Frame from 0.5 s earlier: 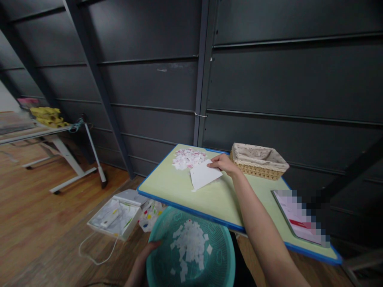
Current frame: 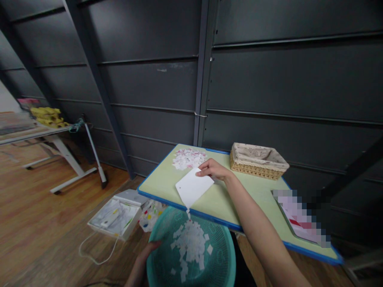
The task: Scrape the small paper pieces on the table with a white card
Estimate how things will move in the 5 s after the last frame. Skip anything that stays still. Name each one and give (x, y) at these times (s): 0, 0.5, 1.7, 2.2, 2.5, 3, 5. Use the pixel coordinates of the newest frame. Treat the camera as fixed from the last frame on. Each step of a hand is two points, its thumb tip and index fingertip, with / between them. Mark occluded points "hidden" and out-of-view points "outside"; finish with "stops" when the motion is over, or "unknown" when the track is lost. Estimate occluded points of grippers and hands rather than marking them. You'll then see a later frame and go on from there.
white card: (193, 187) (202, 162) (196, 179) (195, 159) (192, 163) (193, 163) (200, 163)
right hand: (199, 176)/(202, 176) (209, 157)/(208, 157) (201, 170)/(203, 171) (202, 157)/(200, 156) (199, 161)/(198, 165) (201, 159)/(200, 162) (206, 158)/(205, 160)

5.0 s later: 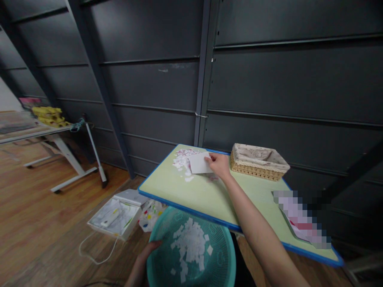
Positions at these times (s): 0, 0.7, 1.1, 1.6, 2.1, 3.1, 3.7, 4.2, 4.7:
white card: (200, 163) (204, 164) (202, 163) (203, 161) (203, 162) (205, 165) (203, 166) (206, 170) (207, 173)
right hand: (206, 158)/(206, 161) (209, 158)/(210, 162) (207, 158)/(207, 160) (208, 158)/(208, 161) (208, 159)/(207, 161) (209, 159)/(210, 164) (209, 159)/(209, 163) (211, 161)/(211, 163) (211, 163)/(213, 166)

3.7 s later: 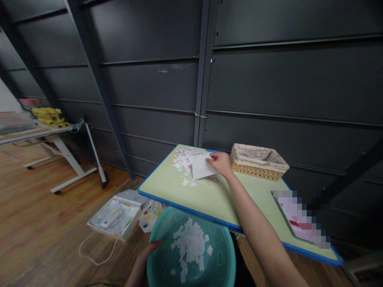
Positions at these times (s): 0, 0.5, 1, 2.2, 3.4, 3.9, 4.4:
white card: (203, 167) (206, 171) (206, 173) hidden (202, 182) (192, 188) (197, 169)

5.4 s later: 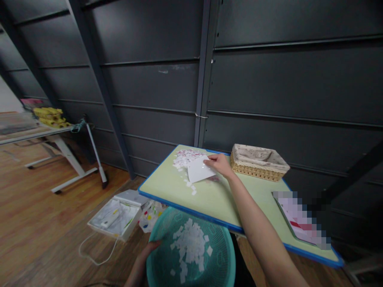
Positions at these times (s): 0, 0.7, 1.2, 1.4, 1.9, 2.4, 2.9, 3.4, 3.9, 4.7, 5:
white card: (200, 170) (202, 166) (204, 168) (209, 174) (208, 182) (206, 181) (203, 186) (202, 172) (200, 175) (195, 174) (196, 166)
left hand: (163, 239)/(167, 244) (163, 240)/(169, 240) (164, 239)/(169, 240) (163, 240)/(167, 242) (164, 239)/(169, 243) (164, 242)/(169, 243) (164, 240)/(168, 243) (163, 240)/(163, 238) stops
right hand: (205, 162)/(206, 166) (208, 159)/(212, 165) (209, 160)/(212, 166) (212, 163)/(213, 166) (210, 170)/(214, 172) (211, 172)/(211, 173) (207, 176)/(208, 177) (207, 164)/(207, 165) (205, 168)/(206, 170) (202, 167)/(201, 168) (202, 162)/(203, 164)

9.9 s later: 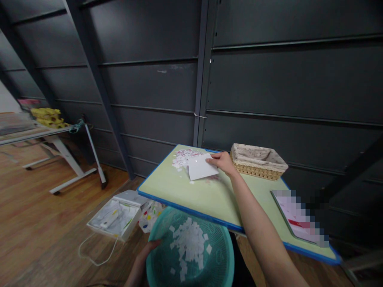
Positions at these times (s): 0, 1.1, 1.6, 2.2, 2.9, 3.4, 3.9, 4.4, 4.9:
white card: (202, 167) (206, 165) (206, 171) (202, 177) (204, 159) (197, 163) (194, 180) (193, 163) (188, 166)
left hand: (163, 238)/(163, 239) (163, 240)/(165, 240) (163, 240)/(165, 239) (163, 239)/(163, 237) (163, 240)/(164, 240) (163, 240)/(163, 240) (163, 239)/(161, 234) stops
right hand: (207, 161)/(206, 162) (210, 159)/(212, 164) (211, 163)/(211, 165) (205, 170)/(210, 173) (210, 154)/(209, 153) (202, 160)/(201, 161) (199, 172)/(204, 175) (200, 161)/(199, 161) (194, 163)/(195, 168)

